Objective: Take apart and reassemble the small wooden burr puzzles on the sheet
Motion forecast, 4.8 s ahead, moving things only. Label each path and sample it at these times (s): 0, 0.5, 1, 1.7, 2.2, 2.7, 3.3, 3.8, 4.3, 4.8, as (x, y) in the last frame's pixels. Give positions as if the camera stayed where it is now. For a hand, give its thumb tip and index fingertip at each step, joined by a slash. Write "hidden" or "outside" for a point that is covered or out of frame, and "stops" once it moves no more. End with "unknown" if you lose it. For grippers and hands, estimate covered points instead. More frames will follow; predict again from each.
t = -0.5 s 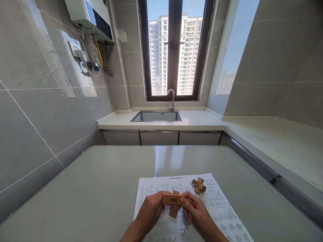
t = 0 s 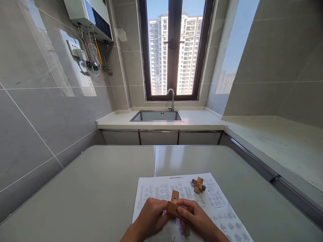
reddish-brown flat notched puzzle piece: (176, 208) (175, 209) (174, 211) (165, 195) (163, 196) (167, 203) (162, 205) (148, 197) (136, 190) (136, 190)
reddish-brown flat notched puzzle piece: (175, 198) (175, 198) (175, 198) (175, 198) (175, 198) (175, 198) (167, 201) (143, 192) (142, 189) (142, 189)
reddish-brown flat puzzle piece with oval slot: (176, 211) (178, 213) (180, 209) (189, 192) (185, 196) (182, 200) (168, 199) (147, 188) stops
left hand: (172, 211)/(174, 218) (175, 222)/(178, 225) (175, 217)/(177, 226) (168, 196)/(170, 199) (163, 197)/(164, 186) (169, 202)/(168, 191) (171, 211)/(173, 192) (150, 195)/(154, 181) (169, 215)/(180, 211) (169, 214)/(177, 212)
right hand: (178, 207)/(172, 210) (180, 209)/(174, 211) (180, 204)/(170, 206) (191, 189)/(185, 186) (185, 199)/(181, 198) (184, 200)/(181, 200) (180, 208)/(173, 202) (178, 205)/(174, 205) (179, 205)/(175, 209) (180, 206)/(175, 210)

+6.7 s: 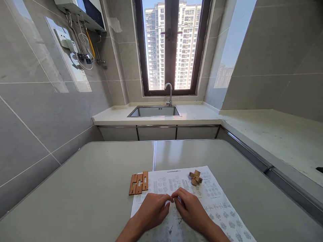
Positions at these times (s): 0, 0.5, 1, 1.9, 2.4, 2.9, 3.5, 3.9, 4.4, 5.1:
light wooden notched puzzle bar: (195, 178) (196, 177) (190, 177) (168, 193) (169, 192) (169, 193) (168, 195) (168, 200) (169, 200) (169, 204)
light wooden notched puzzle bar: (195, 178) (196, 177) (190, 175) (168, 195) (169, 193) (169, 193) (167, 193) (167, 196) (167, 196) (168, 200)
light wooden puzzle bar with narrow neck: (195, 178) (196, 177) (190, 177) (168, 193) (169, 192) (169, 193) (169, 195) (169, 200) (170, 200) (170, 203)
left hand: (166, 205)/(173, 204) (166, 205)/(173, 204) (167, 205)/(173, 204) (172, 207)/(172, 188) (172, 207)/(171, 181) (174, 209)/(170, 183) (173, 209)/(169, 186) (174, 220)/(171, 190) (174, 215)/(172, 190) (174, 229)/(176, 196)
right hand: (176, 198)/(172, 202) (194, 178)/(196, 175) (194, 175)/(195, 181) (173, 199)/(172, 206) (173, 198)/(174, 202) (173, 198)/(174, 192) (173, 197)/(171, 199) (172, 208)/(172, 213) (172, 207)/(173, 214) (171, 208)/(175, 223)

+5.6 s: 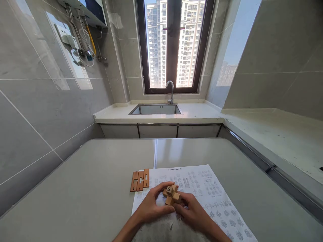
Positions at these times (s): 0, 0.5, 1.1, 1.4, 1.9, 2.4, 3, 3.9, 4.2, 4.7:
light wooden notched puzzle bar: (171, 196) (171, 197) (170, 195) (171, 196) (170, 195) (170, 194) (169, 194) (170, 197) (171, 196) (159, 179)
light wooden notched puzzle bar: (170, 192) (169, 195) (168, 192) (169, 192) (171, 194) (169, 193) (173, 194) (174, 197) (174, 196) (178, 184)
light wooden puzzle bar with narrow neck: (172, 195) (172, 196) (171, 194) (172, 195) (171, 194) (171, 194) (170, 194) (170, 197) (171, 196) (174, 184)
left hand: (175, 211)/(175, 184) (177, 217)/(178, 188) (174, 210)/(179, 192) (175, 215)/(178, 188) (177, 211)/(175, 186) (177, 209)/(172, 186) (169, 203)/(171, 184) (170, 209)/(172, 190) (170, 208)/(171, 188) (164, 185)/(159, 172)
right hand: (171, 203)/(172, 207) (172, 204)/(167, 205) (176, 197)/(177, 215) (179, 191)/(172, 207) (179, 190)/(171, 195) (178, 188)/(172, 190) (176, 202)/(170, 188) (177, 199)/(171, 195) (177, 199)/(171, 194) (180, 190)/(178, 183)

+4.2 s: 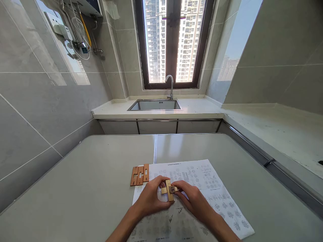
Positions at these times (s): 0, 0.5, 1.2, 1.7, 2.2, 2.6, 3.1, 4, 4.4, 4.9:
light wooden notched puzzle bar: (170, 190) (158, 174) (156, 179) (156, 176) (156, 176) (156, 176) hidden hidden hidden hidden
light wooden notched puzzle bar: (173, 190) (177, 178) (177, 180) (174, 191) (176, 197) (175, 196) (169, 188) (160, 184) (161, 187) (157, 183)
light wooden puzzle bar with narrow neck: (170, 190) (173, 178) (173, 179) (173, 187) (175, 189) (173, 187) (178, 180) (168, 186) (166, 186) (160, 187)
left hand: (169, 201)/(170, 182) (163, 179)/(158, 167) (163, 183)/(163, 168) (171, 190)/(168, 192) (173, 197)/(173, 203) (172, 198)/(174, 203) (168, 186)/(167, 187) (168, 186)/(165, 173) (170, 191)/(169, 176) (162, 189)/(169, 181)
right hand: (176, 192)/(170, 188) (179, 184)/(177, 177) (177, 182)/(177, 178) (176, 184)/(177, 188) (176, 183)/(180, 190) (177, 181)/(181, 194) (182, 174)/(185, 186) (171, 193)/(173, 192) (170, 195)/(170, 199) (176, 190)/(170, 191)

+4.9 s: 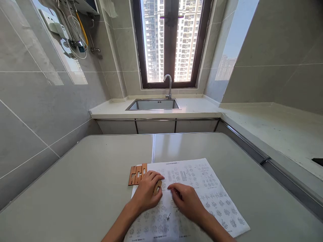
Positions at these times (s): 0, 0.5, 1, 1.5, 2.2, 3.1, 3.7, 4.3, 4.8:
reddish-brown flat notched puzzle piece: (132, 175) (129, 175) (128, 175) (128, 175) (128, 175) (128, 175) (128, 175) (126, 175) (124, 174)
reddish-brown flat notched puzzle piece: (138, 175) (135, 175) (134, 175) (134, 175) (134, 175) (134, 175) (134, 175) (136, 171) (129, 175)
reddish-brown flat puzzle piece with oval slot: (144, 169) (144, 166) (142, 170) (142, 170) (142, 170) (142, 170) (142, 170) (143, 169) (133, 180)
light wooden notched puzzle bar: (154, 183) (150, 179) (147, 179) stops
light wooden puzzle bar with narrow neck: (158, 186) (153, 178) stops
left hand: (159, 189)/(166, 180) (155, 177)/(157, 171) (167, 198)/(168, 201) (166, 196)/(166, 200) (167, 195)/(165, 201) (167, 195)/(166, 201) (167, 193)/(168, 194) (140, 168)/(134, 164) (133, 178)/(124, 172)

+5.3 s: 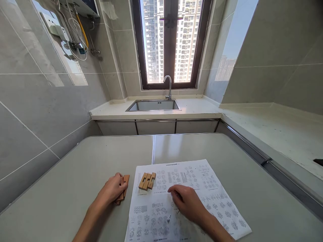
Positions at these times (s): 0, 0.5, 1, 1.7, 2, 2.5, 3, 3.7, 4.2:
reddish-brown flat notched puzzle piece: (120, 189) (115, 207) (171, 213) (170, 205) (171, 196) (171, 203) (168, 193) (174, 172) (178, 175)
reddish-brown flat notched puzzle piece: (125, 186) (120, 198) (176, 203) (176, 199) (180, 204) stops
reddish-brown flat puzzle piece with oval slot: (130, 182) (127, 183) (183, 194) (185, 187) (185, 188) (184, 188) (184, 188) (184, 166) (182, 165)
right hand: (174, 192)/(168, 194) (173, 192)/(167, 195) (180, 177)/(183, 186) (184, 173)/(188, 183) (184, 173)/(187, 183) (184, 172)/(187, 183) (184, 173)/(186, 183) (190, 168)/(188, 166) (186, 171)/(184, 163)

